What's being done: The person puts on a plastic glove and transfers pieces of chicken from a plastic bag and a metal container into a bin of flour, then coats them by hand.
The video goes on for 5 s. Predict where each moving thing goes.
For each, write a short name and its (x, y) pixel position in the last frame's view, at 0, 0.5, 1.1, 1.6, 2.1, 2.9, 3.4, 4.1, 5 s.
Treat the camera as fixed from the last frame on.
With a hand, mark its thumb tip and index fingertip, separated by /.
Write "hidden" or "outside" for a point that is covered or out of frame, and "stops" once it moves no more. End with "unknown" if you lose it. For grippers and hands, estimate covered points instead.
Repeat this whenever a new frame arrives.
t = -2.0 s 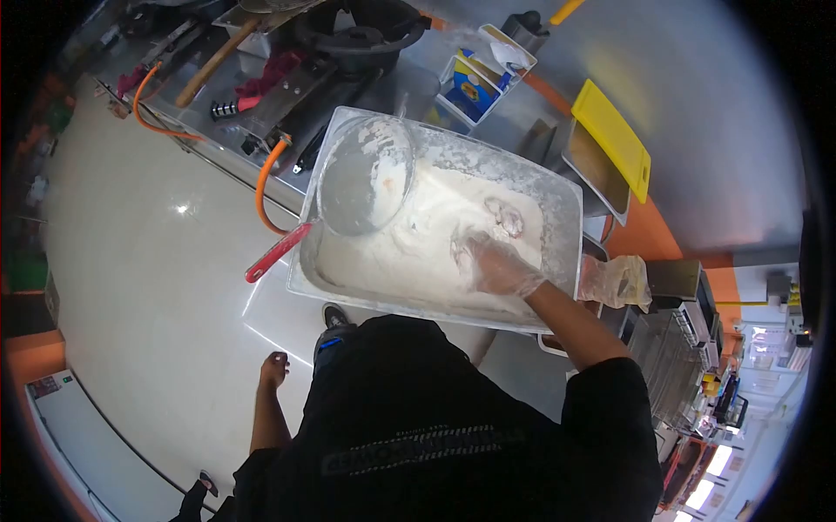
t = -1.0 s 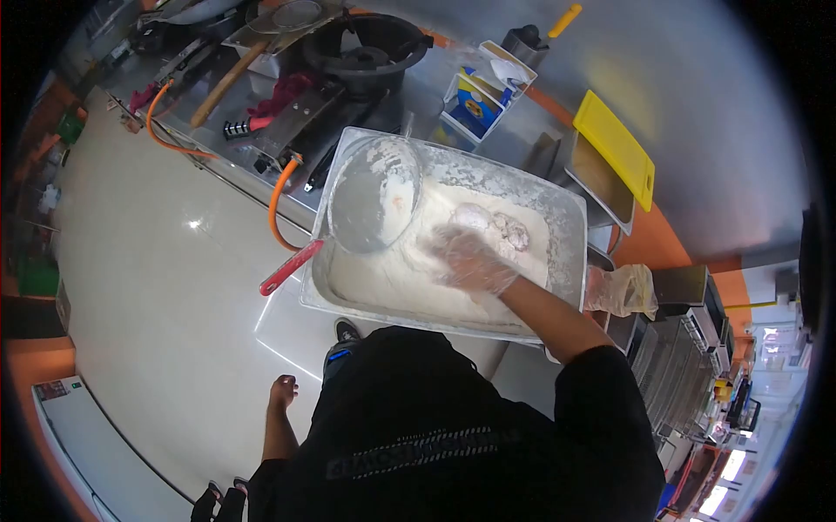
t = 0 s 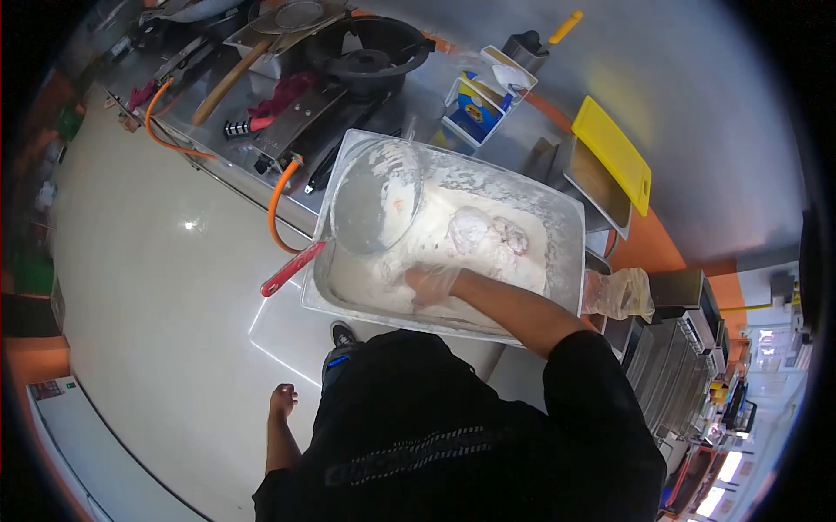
large chicken piece: (470, 230) (474, 223) (467, 234) (462, 244) (465, 223) (445, 219) (452, 219) (460, 238) (466, 237)
left hand: (291, 384)/(293, 384) (290, 388)/(292, 389) (292, 388)/(293, 389) (292, 377)/(293, 377) (289, 386)/(290, 388) (270, 401)/(272, 401) (273, 386)/(274, 387) (286, 391)/(286, 389) (285, 407)/(286, 407)
right hand: (418, 296)/(392, 283) (462, 225)/(472, 207) (445, 280)/(450, 248) (476, 242)/(487, 231) (474, 224)/(474, 210) (365, 297)/(363, 274) (459, 239)/(464, 220) (480, 221)/(479, 202) (384, 296)/(353, 291)

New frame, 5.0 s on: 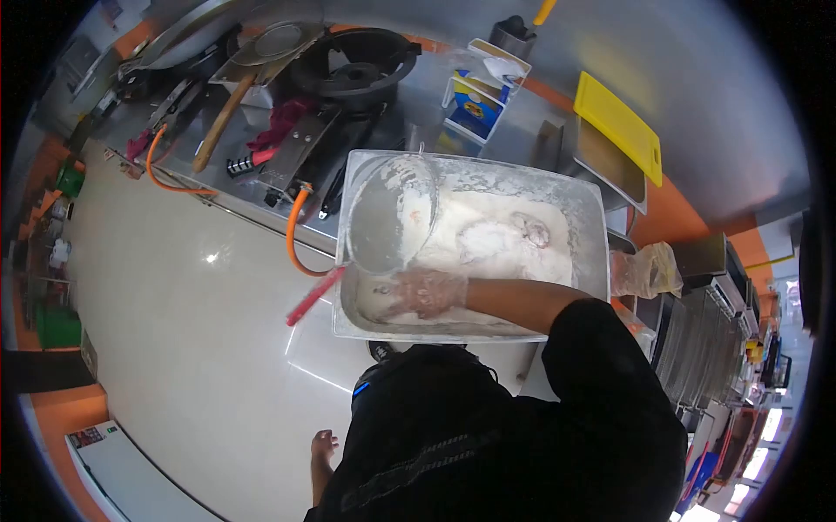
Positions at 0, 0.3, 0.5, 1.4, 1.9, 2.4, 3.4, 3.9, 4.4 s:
left hand: (330, 428)/(331, 428) (327, 424)/(328, 422) (326, 415)/(325, 414) (329, 410)/(328, 408) (329, 402)/(327, 399) (325, 401)/(325, 399) (328, 401)/(327, 399) (324, 395)/(325, 394) (327, 413)/(328, 413)
right hand: (414, 310)/(382, 311) (419, 310)/(398, 301) (479, 278)/(473, 252) (538, 230)/(544, 202) (506, 260)/(516, 230) (540, 244)/(542, 214) (557, 257)/(557, 251) (522, 314)/(522, 311) (474, 324)/(479, 317)

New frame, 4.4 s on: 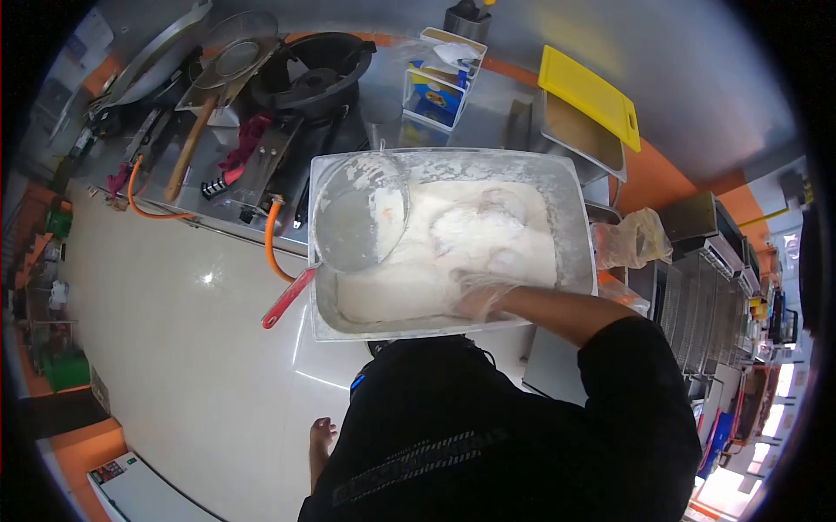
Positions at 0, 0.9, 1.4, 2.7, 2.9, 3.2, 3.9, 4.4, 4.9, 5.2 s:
right hand: (456, 313)/(462, 306) (448, 252)/(431, 220) (460, 225)/(450, 202) (469, 296)/(437, 274) (429, 301)/(393, 281) (402, 306)/(370, 295) (464, 227)/(467, 205) (476, 215)/(475, 199) (496, 199)/(502, 182) (490, 240)/(494, 207)

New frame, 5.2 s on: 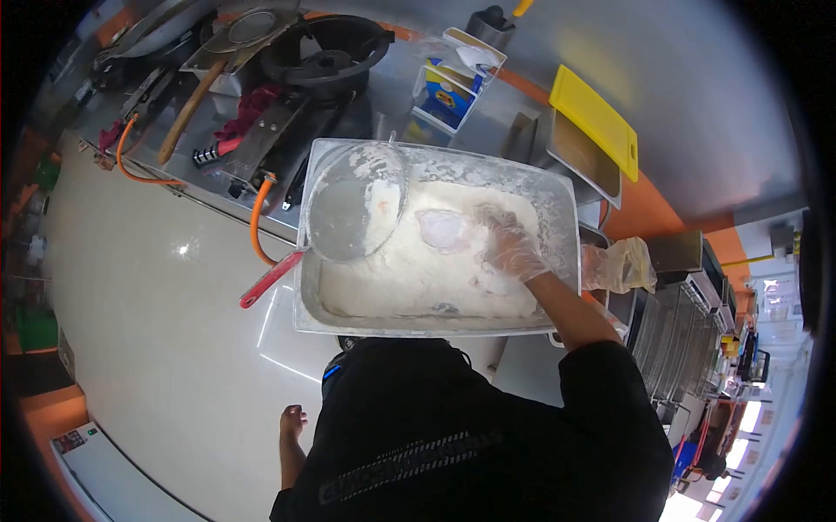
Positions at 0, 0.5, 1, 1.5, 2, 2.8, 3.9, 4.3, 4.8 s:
small chicken piece: (494, 222) (490, 234) (487, 228) (482, 233) (482, 233) (475, 245) (484, 239) (485, 236) (472, 225)
right hand: (482, 248)/(491, 216) (479, 248)/(490, 223) (481, 240)/(480, 215) (438, 307)/(424, 266) (399, 300)/(387, 285) (474, 250)/(482, 225) (510, 228)/(520, 216) (486, 235)/(487, 217) (457, 222)/(442, 200)

